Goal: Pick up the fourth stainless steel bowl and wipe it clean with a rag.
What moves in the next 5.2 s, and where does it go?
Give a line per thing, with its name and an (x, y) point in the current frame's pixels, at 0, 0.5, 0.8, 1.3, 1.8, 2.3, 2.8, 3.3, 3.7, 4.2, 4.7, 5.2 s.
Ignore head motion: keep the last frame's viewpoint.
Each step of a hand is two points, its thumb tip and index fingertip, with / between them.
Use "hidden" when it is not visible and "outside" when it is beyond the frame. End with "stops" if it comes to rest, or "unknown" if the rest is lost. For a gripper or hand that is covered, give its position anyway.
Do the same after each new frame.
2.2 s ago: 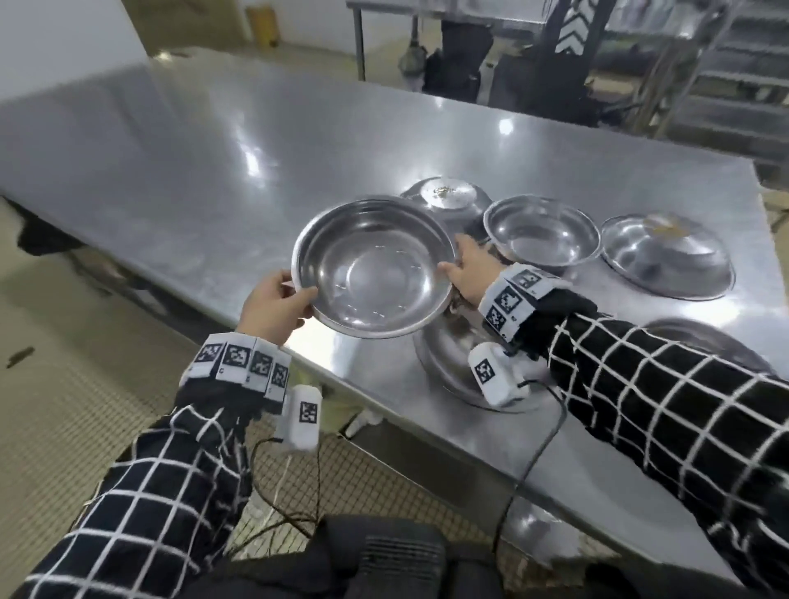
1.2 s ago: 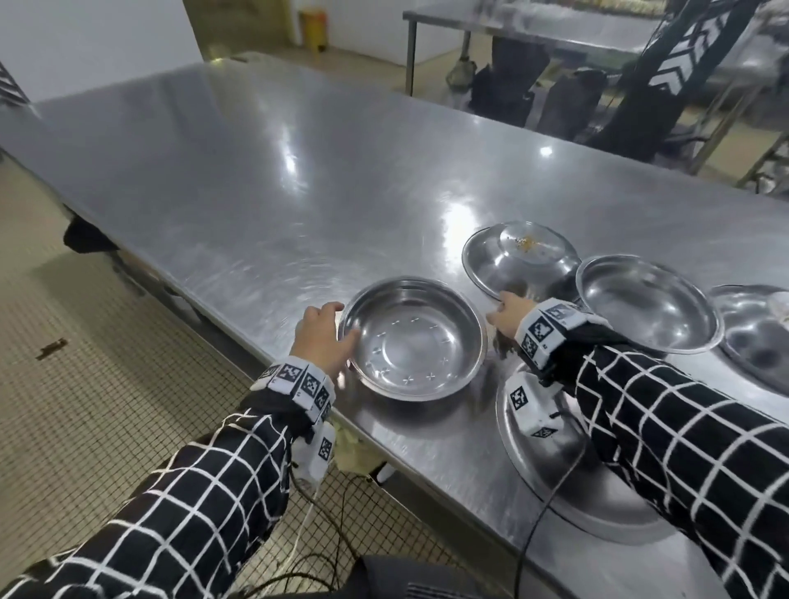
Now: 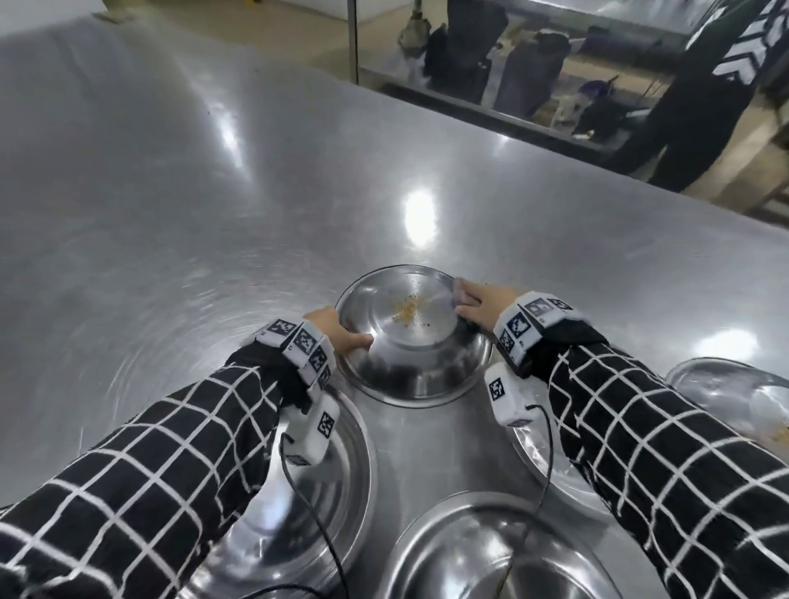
steel bowl with round sticker inside: (413, 333) (401, 330) (382, 303) (402, 325) outside hidden hidden hidden hidden hidden hidden hidden
small grayish-purple rag: (460, 294) (458, 291) (450, 272) (555, 292) hidden hidden hidden hidden hidden hidden hidden hidden
left hand: (372, 340)/(344, 334) (369, 310)/(335, 318) (342, 271)/(310, 266) (330, 285)/(332, 282) outside unknown
right hand: (460, 305)/(463, 284) (460, 301)/(452, 304) (449, 285)/(445, 266) (558, 300)/(535, 293) unknown

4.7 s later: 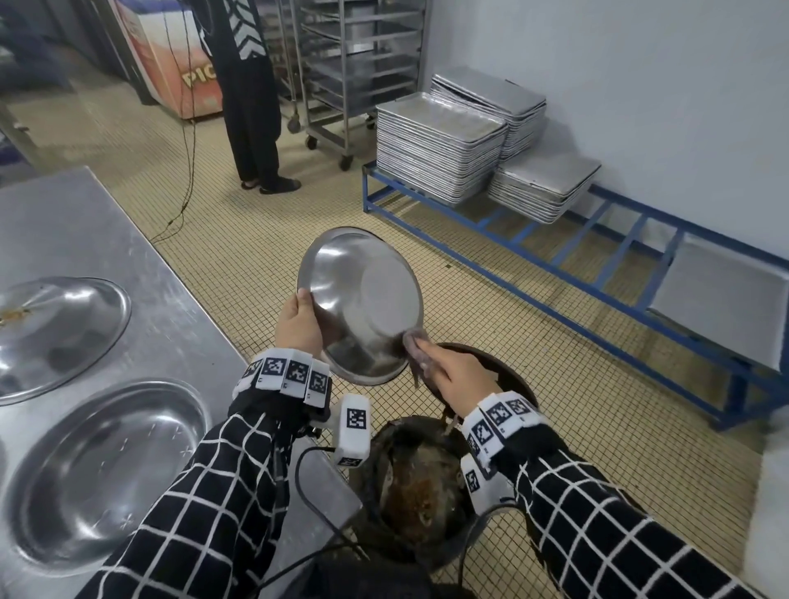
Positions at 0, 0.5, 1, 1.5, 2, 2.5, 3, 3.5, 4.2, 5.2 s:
steel bowl with round sticker inside: (361, 305) (387, 312) (396, 286) (397, 293) (412, 292) (426, 332) (422, 321) (441, 316) (438, 348) (431, 315)
small grayish-purple rag: (417, 348) (411, 300) (461, 301) (461, 294) (463, 245) (439, 267) (445, 270) (518, 302) (466, 284) (462, 248)
left hand: (303, 289)/(322, 302) (336, 291)/(354, 301) (328, 264)/(351, 272) (328, 267)/(349, 273) (345, 266)/(367, 273) (383, 280)/(391, 302) (387, 271)/(392, 299) (388, 264)/(394, 280) (408, 282)/(416, 303) (418, 268)/(414, 295)
right hand: (431, 358)/(418, 329) (394, 336)/(403, 291) (436, 334)/(459, 290) (450, 310)/(476, 271) (457, 275)/(469, 241) (417, 297)/(415, 270) (433, 301)/(439, 266) (529, 290)/(513, 288) (459, 292)/(451, 276) (451, 272)/(468, 244)

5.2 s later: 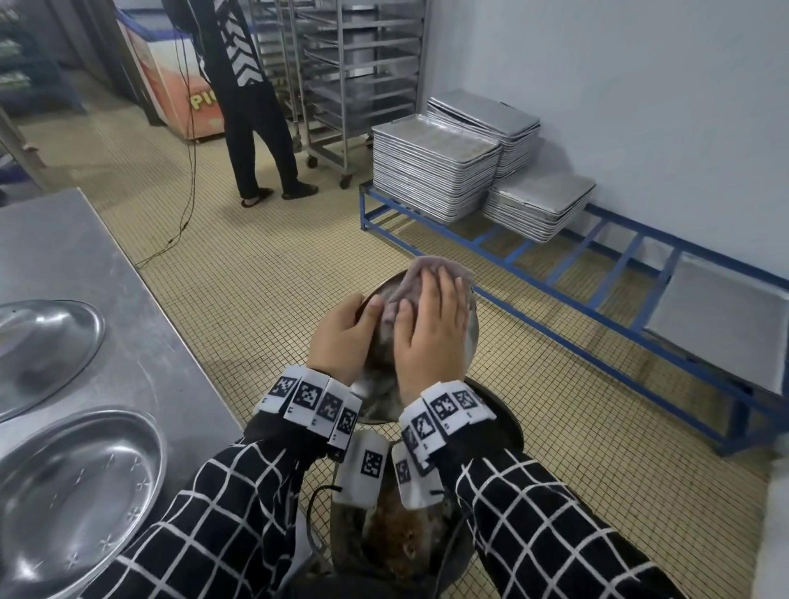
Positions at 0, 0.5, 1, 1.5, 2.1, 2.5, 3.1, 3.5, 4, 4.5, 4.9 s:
steel bowl with round sticker inside: (392, 346) (401, 365) (397, 363) (394, 340) (391, 334) (379, 348) (402, 339) (407, 374) (401, 364) (397, 353) (394, 329)
small grayish-purple rag: (425, 277) (481, 328) (430, 300) (461, 305) (444, 280) (426, 312) (483, 350) (460, 322) (419, 312) (418, 299) (459, 320)
left hand: (378, 298)/(377, 325) (354, 320)/(353, 324) (369, 311)/(370, 335) (346, 294)/(358, 317) (366, 293)/(368, 315) (353, 301)/(347, 325) (347, 299)/(352, 321) (376, 332)/(371, 317) (366, 304)/(367, 340) (354, 296)/(358, 332) (337, 282)/(343, 320)
right hand: (412, 301)/(433, 272) (481, 318)/(469, 320) (428, 305)/(422, 294) (467, 309)/(463, 299) (438, 288)/(440, 274) (429, 314)/(425, 292) (492, 329)/(477, 329) (456, 310)/(452, 312) (406, 337)/(411, 305) (398, 327)/(406, 301) (465, 315)/(477, 298)

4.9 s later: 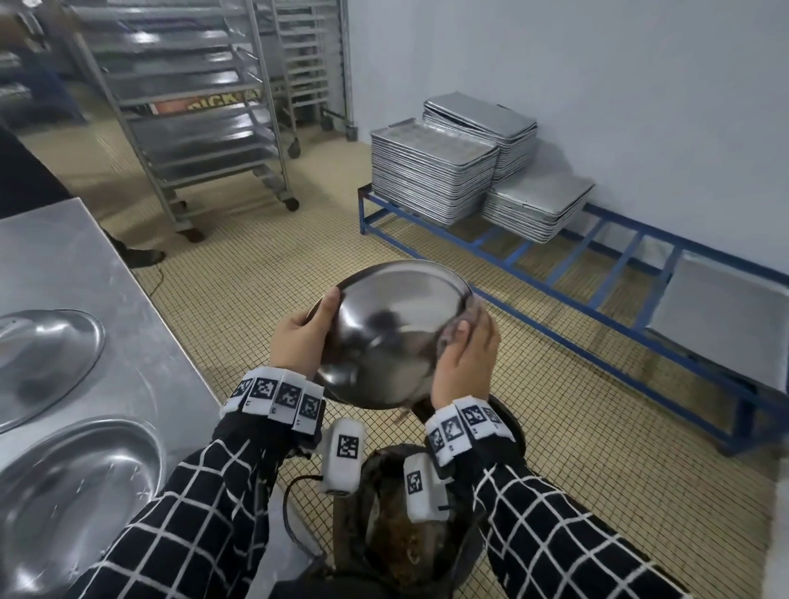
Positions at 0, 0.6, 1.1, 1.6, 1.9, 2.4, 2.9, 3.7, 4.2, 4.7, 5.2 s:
steel bowl with round sticker inside: (392, 335) (408, 375) (404, 347) (406, 331) (404, 322) (410, 306) (377, 283) (396, 282) (419, 258) (412, 253) (419, 320)
small grayish-purple rag: (457, 324) (458, 321) (454, 284) (454, 297) (472, 332) (472, 346) (472, 359) (401, 342) (388, 329) (395, 313) (503, 295)
left hand: (335, 289)/(342, 326) (369, 334)/(365, 320) (378, 293)/(376, 325) (371, 283)/(374, 313) (354, 283)/(360, 307) (361, 311)/(327, 268) (334, 318)/(330, 307) (341, 310)/(342, 299) (358, 302)/(354, 274) (360, 295)/(349, 267) (362, 324)/(363, 321)
right hand: (463, 319)/(475, 302) (455, 313)/(451, 316) (443, 317)/(446, 289) (455, 302)/(453, 280) (485, 307)/(473, 312) (468, 347)/(465, 333) (488, 326)/(470, 337) (407, 354)/(397, 343) (390, 369)/(383, 329) (389, 348)/(383, 320) (488, 301)/(504, 278)

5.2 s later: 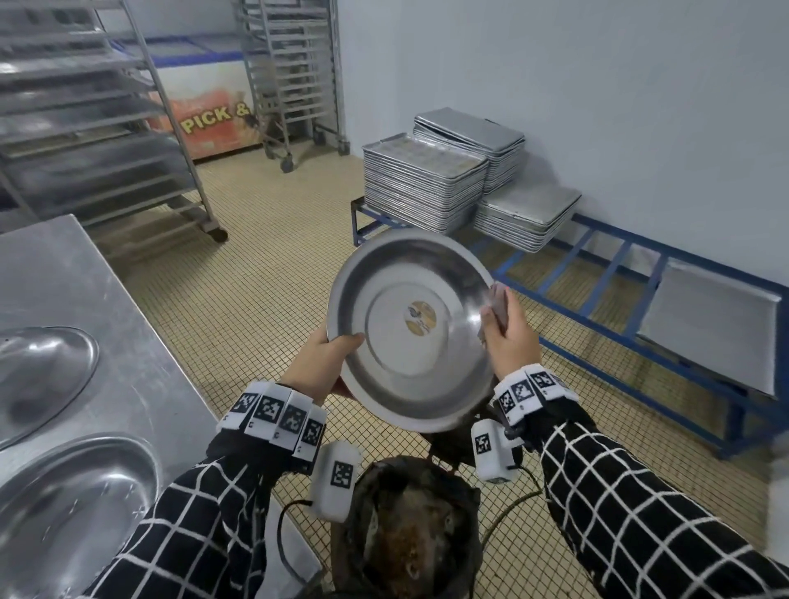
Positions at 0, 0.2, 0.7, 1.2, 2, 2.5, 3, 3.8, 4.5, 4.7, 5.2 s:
steel bowl with round sticker inside: (415, 330) (418, 331) (375, 273) (376, 291) (411, 350) (408, 282) (393, 283) (402, 274) (405, 324) (400, 286) (386, 286)
small grayish-purple rag: (497, 304) (509, 325) (461, 341) (393, 339) (495, 313) (492, 336) (432, 321) (416, 319) (506, 316) (495, 321) (359, 336)
left hand: (359, 335)/(361, 332) (359, 334)/(344, 314) (340, 328)/(334, 307) (325, 303)/(324, 291) (351, 338)/(350, 339) (380, 334)/(363, 303) (347, 303)/(344, 282) (339, 273)/(349, 270) (343, 317)/(324, 292) (363, 330)/(347, 308) (331, 296)/(336, 289)
right hand: (483, 310)/(497, 288) (488, 323)/(496, 330) (464, 325)/(458, 333) (383, 368)/(383, 340) (473, 318)/(486, 310) (474, 324)/(468, 337) (415, 334)/(414, 334) (406, 360)/(403, 330) (485, 321)/(491, 318) (473, 320)/(479, 314) (345, 378)/(344, 337)

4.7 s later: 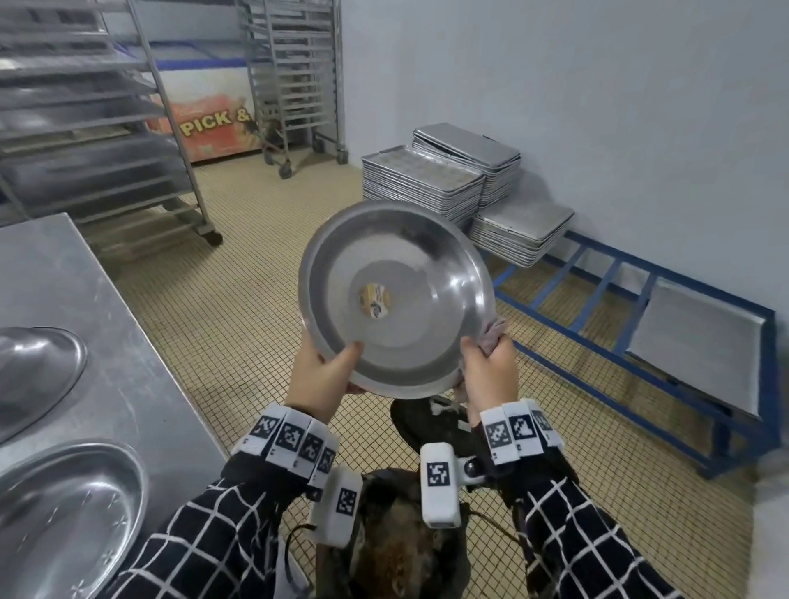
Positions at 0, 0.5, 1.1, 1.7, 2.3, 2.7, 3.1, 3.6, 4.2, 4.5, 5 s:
steel bowl with round sticker inside: (397, 299) (384, 298) (382, 303) (387, 351) (355, 307) (368, 328) (373, 331) (396, 382) (397, 350) (400, 351) (403, 306)
small grayish-purple rag: (491, 336) (355, 347) (388, 350) (486, 337) (445, 354) (346, 377) (349, 379) (454, 317) (486, 355) (495, 305) (498, 335)
left hand: (359, 342)/(344, 319) (328, 307)/(333, 300) (323, 293)/(331, 289) (320, 331)/(319, 314) (301, 334)/(303, 320) (303, 318)/(309, 320) (313, 317)/(320, 326) (336, 361)/(341, 364) (325, 342)/(333, 351) (332, 342)/(334, 346) (330, 323)/(335, 318)
right hand: (469, 334)/(474, 329) (340, 389)/(340, 348) (377, 386)/(378, 358) (465, 344)/(473, 339) (434, 353)/(434, 353) (344, 415)/(334, 380) (351, 407)/(337, 390) (451, 349)/(453, 310) (479, 345)/(475, 353) (484, 304)/(479, 314) (492, 324)/(488, 324)

